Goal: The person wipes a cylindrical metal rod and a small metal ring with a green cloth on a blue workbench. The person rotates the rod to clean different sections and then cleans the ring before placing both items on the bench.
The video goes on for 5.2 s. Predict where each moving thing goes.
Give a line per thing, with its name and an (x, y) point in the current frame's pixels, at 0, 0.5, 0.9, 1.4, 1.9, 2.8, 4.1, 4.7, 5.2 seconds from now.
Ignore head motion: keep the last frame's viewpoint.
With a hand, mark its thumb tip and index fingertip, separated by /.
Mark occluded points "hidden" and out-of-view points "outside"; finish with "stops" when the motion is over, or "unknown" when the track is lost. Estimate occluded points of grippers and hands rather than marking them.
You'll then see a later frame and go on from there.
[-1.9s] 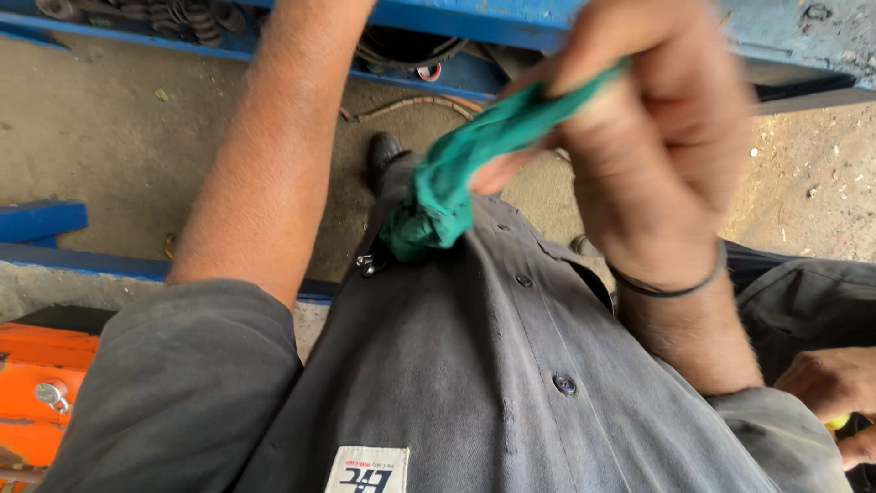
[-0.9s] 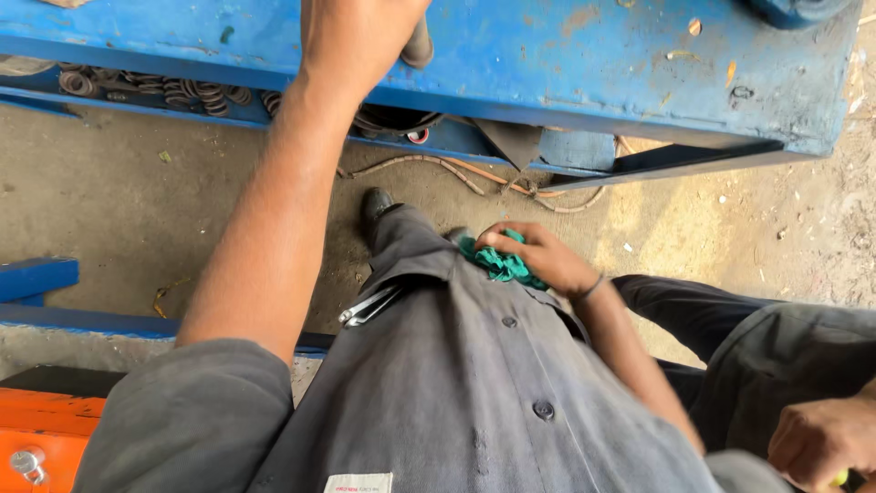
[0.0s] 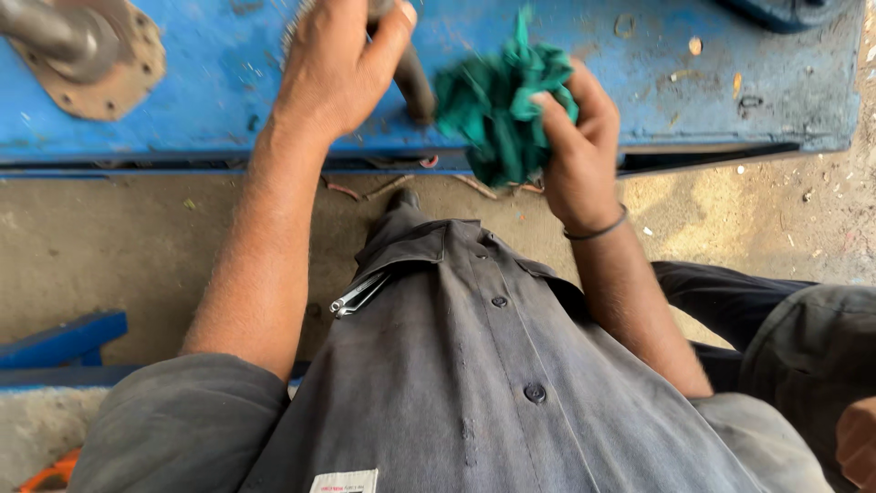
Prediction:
green cloth: (504, 107) (467, 144) (445, 106) (429, 86) (456, 107) (522, 131) (568, 144) (515, 159) (492, 164)
threaded metal rod: (407, 66) (405, 65) (437, 53) (452, 18) (462, 42) (472, 108) (511, 145) (492, 139) (427, 94)
left hand: (400, 5)/(392, 3) outside/(395, 5) (422, 1)/(457, 2) outside (451, 35)/(479, 21) (480, 146)/(492, 101) (474, 164)/(489, 125) (460, 162)/(469, 122) (449, 125)/(435, 92)
right hand: (534, 103)/(527, 86) (469, 165)/(463, 129) (442, 136)/(451, 98) (443, 133)/(441, 76) (468, 144)/(469, 92) (515, 143)/(543, 91) (561, 149)/(576, 130) (547, 135)/(549, 123) (504, 155)/(504, 148)

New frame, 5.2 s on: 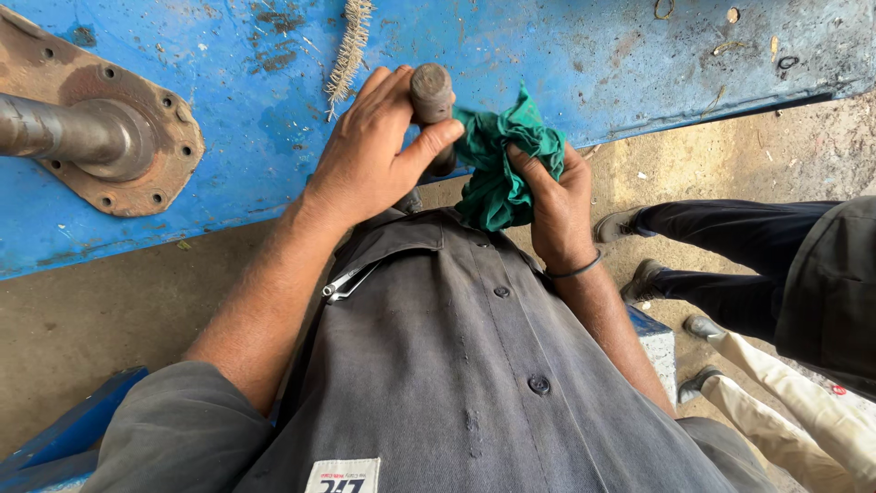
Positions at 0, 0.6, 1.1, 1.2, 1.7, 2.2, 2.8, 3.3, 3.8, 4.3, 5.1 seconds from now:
green cloth: (506, 162) (531, 157) (484, 91) (457, 87) (505, 106) (513, 160) (480, 133) (545, 119) (409, 105) (545, 102) (483, 139)
threaded metal rod: (434, 110) (475, 80) (451, 42) (422, 38) (366, 87) (342, 139) (389, 122) (395, 111) (374, 75) (398, 108) (383, 100)
left hand: (462, 134)/(441, 106) (493, 104)/(484, 57) (469, 63)/(466, 23) (431, 47)/(426, 13) (304, 52)/(313, 18) (209, 23)/(258, 64) (396, 5)/(404, 56) outside/(386, 51) outside/(380, 47) outside/(350, 53) outside/(304, 44)
right hand: (517, 150)/(514, 143) (544, 145)/(540, 137) (495, 96)/(489, 70) (463, 115)/(460, 77) (505, 119)/(506, 63) (526, 170)/(517, 133) (499, 117)/(486, 75) (566, 114)/(566, 73) (437, 135)/(432, 92) (541, 131)/(541, 96) (484, 186)/(460, 124)

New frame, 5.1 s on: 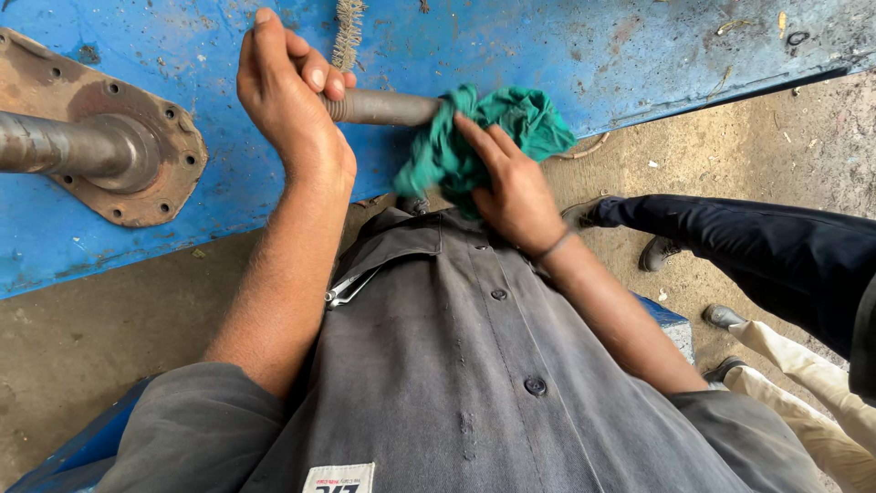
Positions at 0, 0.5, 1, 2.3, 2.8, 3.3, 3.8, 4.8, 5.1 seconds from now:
green cloth: (482, 140) (473, 121) (472, 108) (467, 94) (363, 113) (460, 149) (456, 131) (495, 147) (435, 137)
threaded metal rod: (378, 107) (371, 111) (365, 111) (361, 109) (314, 124) (374, 135) (392, 135) (389, 122) (379, 117)
left hand: (261, 14)/(297, 55) (248, 25)/(283, 69) (246, 29)/(277, 75) (237, 70)/(265, 89) (244, 67)/(273, 94) (263, 64)/(296, 119) (328, 55)/(343, 121) (297, 35)/(324, 106) (285, 25)/(317, 93)
right hand: (485, 187)/(458, 126) (467, 145)/(442, 88) (487, 132)/(468, 73) (454, 120)/(450, 75) (383, 156)/(369, 113) (479, 164)/(463, 133) (449, 151)/(452, 96) (494, 142)/(501, 103) (464, 156)/(460, 105)

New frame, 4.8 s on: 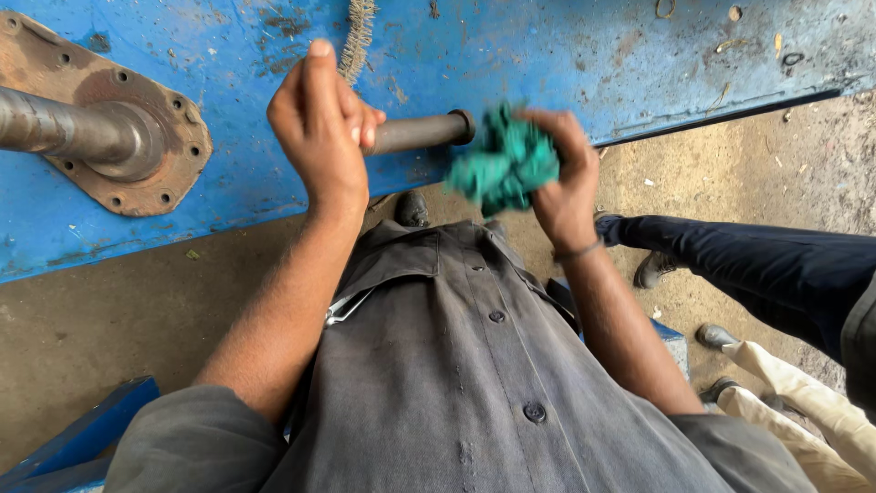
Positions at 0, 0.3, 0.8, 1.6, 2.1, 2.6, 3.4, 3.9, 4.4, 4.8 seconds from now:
green cloth: (504, 162) (444, 149) (504, 115) (467, 114) (455, 126) (414, 174) (502, 124) stops
threaded metal rod: (402, 134) (392, 128) (394, 130) (382, 140) (413, 164) (402, 165) (410, 155) (416, 80) (413, 56) (401, 53)
left hand: (315, 46)/(337, 116) (303, 35)/(331, 102) (291, 76)/(307, 108) (330, 99)/(344, 116) (397, 174)/(395, 185) (374, 172)/(395, 193) (388, 161)/(424, 180) (485, 90)/(447, 113) (480, 52)/(438, 79) (460, 50)/(427, 78)
right hand: (504, 156)/(512, 119) (472, 168)/(471, 119) (508, 104)/(516, 74) (473, 131)/(469, 84) (466, 142)/(455, 101) (418, 207)/(395, 162) (531, 128)/(517, 93) (523, 139)/(520, 95) stops

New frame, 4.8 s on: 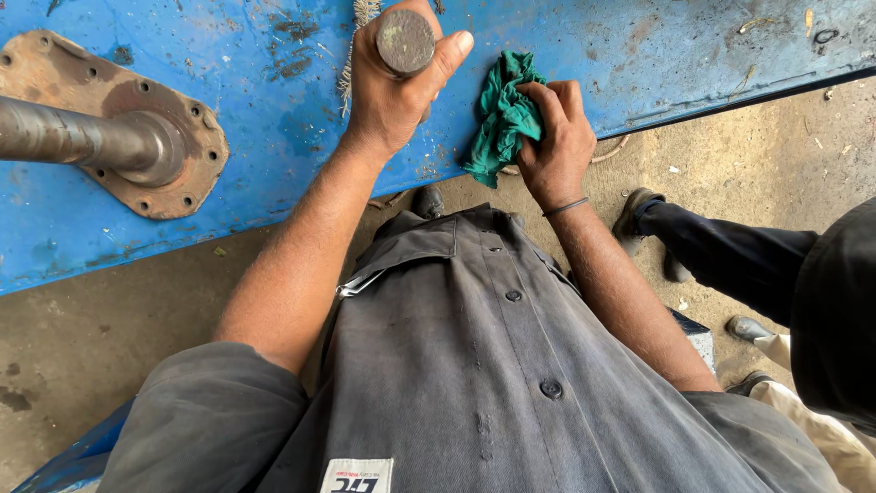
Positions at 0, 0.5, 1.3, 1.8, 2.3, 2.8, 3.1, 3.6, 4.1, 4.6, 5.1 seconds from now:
green cloth: (505, 118) (506, 118) (506, 116) (508, 115) (507, 116) (510, 112) (491, 83) (452, 79) stops
threaded metal rod: (405, 47) (408, 48) (413, 47) (417, 46) (418, 44) (344, 78) (339, 104) (365, 114) (372, 119) (363, 101) (375, 94)
left hand: (464, 41)/(432, 70) (465, 43)/(437, 74) (471, 45)/(438, 68) (473, 51)/(442, 72) (475, 52)/(442, 73) (292, 3)/(306, 45) (259, 41)/(288, 67) (284, 44)/(326, 67) (298, 55)/(331, 69) (307, 68)/(326, 23) (335, 77)/(338, 40)
right hand: (527, 128)/(526, 86) (526, 126)/(527, 87) (524, 123)/(526, 87) (526, 126)/(527, 87) (525, 125)/(527, 87) (534, 115)/(531, 80) (517, 104)/(514, 48) (462, 176)/(455, 140) (474, 171)/(467, 140) (469, 167)/(457, 135) (476, 153)/(456, 138)

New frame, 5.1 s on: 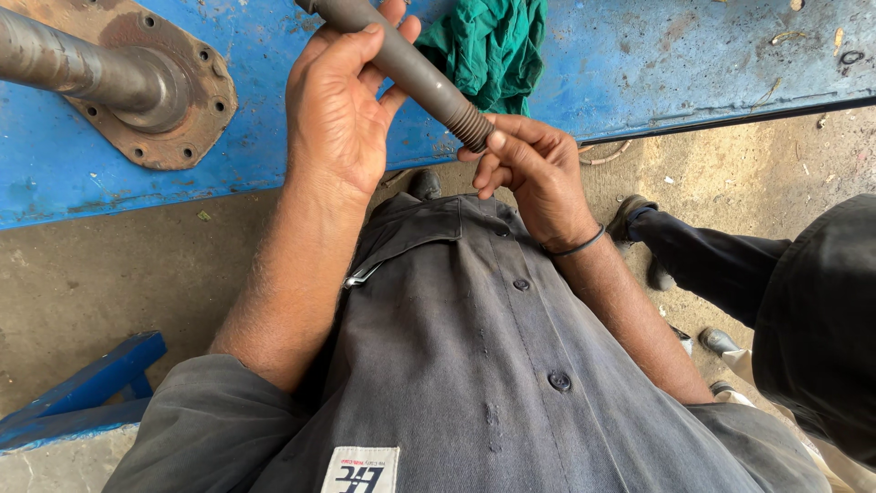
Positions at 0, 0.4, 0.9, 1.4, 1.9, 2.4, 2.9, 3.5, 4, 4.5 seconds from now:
green cloth: (489, 52) (489, 52) (489, 52) (489, 52) (489, 52) (489, 52) (489, 52) (489, 52) (480, 40) (523, 83)
threaded metal rod: (404, 64) (416, 79) (412, 81) (412, 87) (427, 107) (494, 138) (470, 117) (430, 109) (422, 98) (439, 119)
left hand: (368, 40)/(373, 3) (399, 44)/(389, 32) (396, 45)/(381, 29) (404, 58)/(387, 29) (405, 67)/(420, 33) (487, 176)/(500, 125) (466, 161)/(473, 103) (436, 147)/(434, 92) (439, 128)/(441, 103) (447, 145)/(441, 114)
right hand: (497, 137)/(477, 120) (498, 129)/(481, 153) (491, 146)/(467, 156) (469, 159)/(449, 168) (445, 193)/(445, 176) (452, 198)/(449, 152) (468, 172)/(476, 128) (477, 114)/(491, 75) (472, 110)/(470, 68) (503, 126)/(529, 90)

